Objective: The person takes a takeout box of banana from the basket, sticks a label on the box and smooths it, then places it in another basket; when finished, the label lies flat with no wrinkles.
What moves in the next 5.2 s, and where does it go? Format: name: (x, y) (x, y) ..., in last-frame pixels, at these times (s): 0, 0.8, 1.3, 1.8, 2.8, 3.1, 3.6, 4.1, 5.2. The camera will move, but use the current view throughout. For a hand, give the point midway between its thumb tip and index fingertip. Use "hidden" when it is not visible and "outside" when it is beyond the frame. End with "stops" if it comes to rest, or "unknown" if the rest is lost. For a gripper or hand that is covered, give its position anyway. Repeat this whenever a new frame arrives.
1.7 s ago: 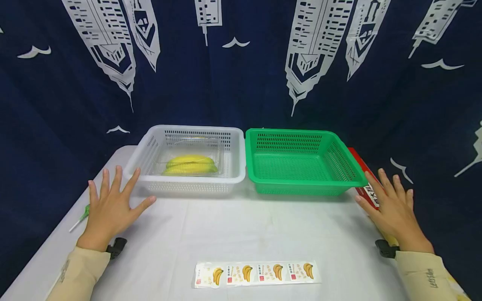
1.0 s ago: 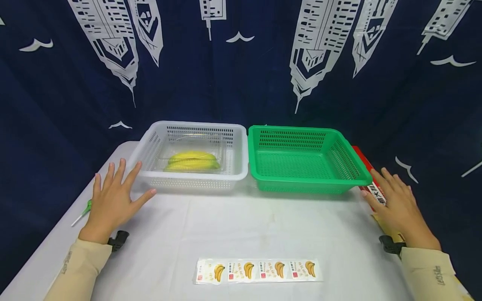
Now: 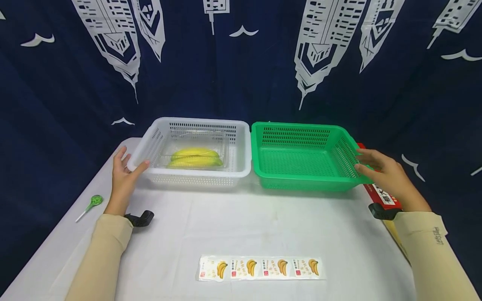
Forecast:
left hand: (140, 154) (150, 157) stops
right hand: (360, 158) (327, 147) (302, 145) (276, 144) (242, 136) (233, 136) (226, 138) stops

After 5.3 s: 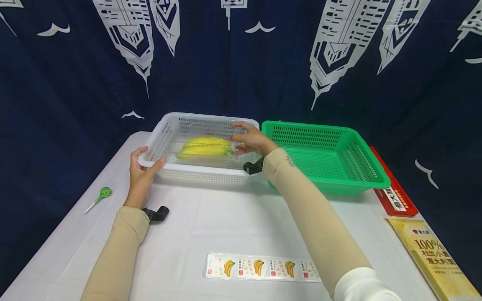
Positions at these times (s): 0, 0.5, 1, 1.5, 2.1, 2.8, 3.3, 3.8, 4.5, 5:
clear plastic box of bananas: (206, 142) (211, 138) (217, 133) (227, 141) (241, 160) (255, 198) (261, 213) (264, 217) (266, 213) (266, 211)
right hand: (235, 133) (242, 131) (254, 126) (270, 133) (287, 153) (303, 193) (307, 207) (307, 209) (307, 205) (312, 202)

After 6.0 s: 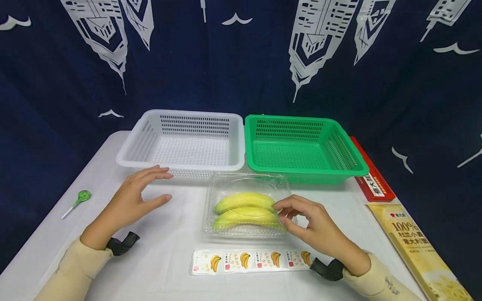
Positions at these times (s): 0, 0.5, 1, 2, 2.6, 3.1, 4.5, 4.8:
banana label sticker: (208, 263) (208, 263) (208, 263) (208, 263) (214, 262) (215, 263) (222, 263) (220, 262)
left hand: (176, 188) (197, 223) (204, 244) (197, 267) (206, 266) (214, 267) (199, 261) (202, 236)
right hand: (282, 215) (263, 234) (249, 256) (228, 268) (221, 270) (220, 273) (238, 262) (236, 265)

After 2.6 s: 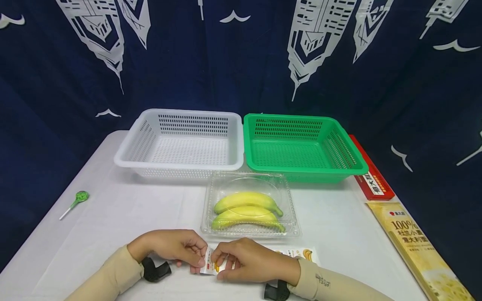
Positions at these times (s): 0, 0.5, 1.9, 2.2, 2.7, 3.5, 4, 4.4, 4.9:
banana label sticker: (213, 263) (214, 263) (221, 264) (219, 263) (219, 257) (235, 236) (242, 208) (246, 194) (253, 192)
left hand: (205, 266) (213, 268) (198, 261) (200, 236) (204, 191) (220, 184) stops
right hand: (220, 270) (219, 274) (237, 262) (235, 265) (232, 260) (243, 231) (253, 211) (256, 199) (262, 189)

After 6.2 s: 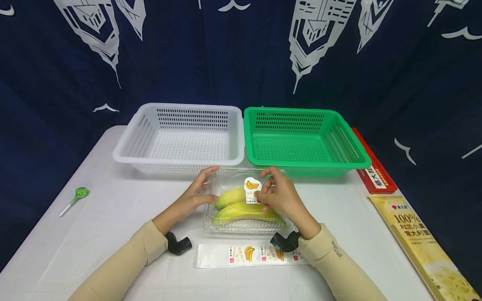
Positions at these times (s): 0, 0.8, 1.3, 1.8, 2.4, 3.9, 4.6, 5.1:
clear plastic box of bananas: (250, 201) (250, 201) (250, 201) (250, 201) (250, 201) (253, 209) (254, 201) (256, 173)
banana label sticker: (253, 190) (253, 190) (253, 191) (253, 191) (253, 191) (257, 197) (260, 186) (258, 159)
right hand: (262, 187) (256, 190) (271, 182) (334, 143) (384, 146) (367, 157) stops

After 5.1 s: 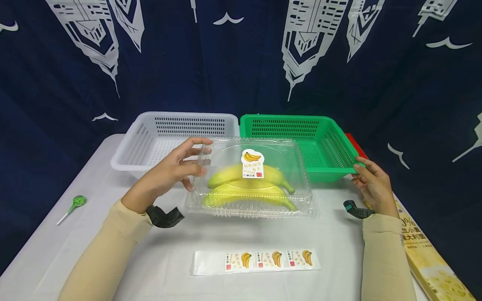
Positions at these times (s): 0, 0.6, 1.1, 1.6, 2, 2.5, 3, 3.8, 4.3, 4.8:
clear plastic box of bananas: (251, 178) (260, 150) (273, 136) (283, 130) (288, 130) (290, 136) (289, 144) (287, 146) (289, 146) (291, 146)
banana label sticker: (252, 164) (260, 136) (272, 121) (283, 117) (288, 117) (290, 123) (292, 132) (291, 137) stops
left hand: (213, 156) (224, 132) (238, 119) (252, 114) (260, 114) (266, 118) (272, 124) (272, 127) (272, 124) (276, 129)

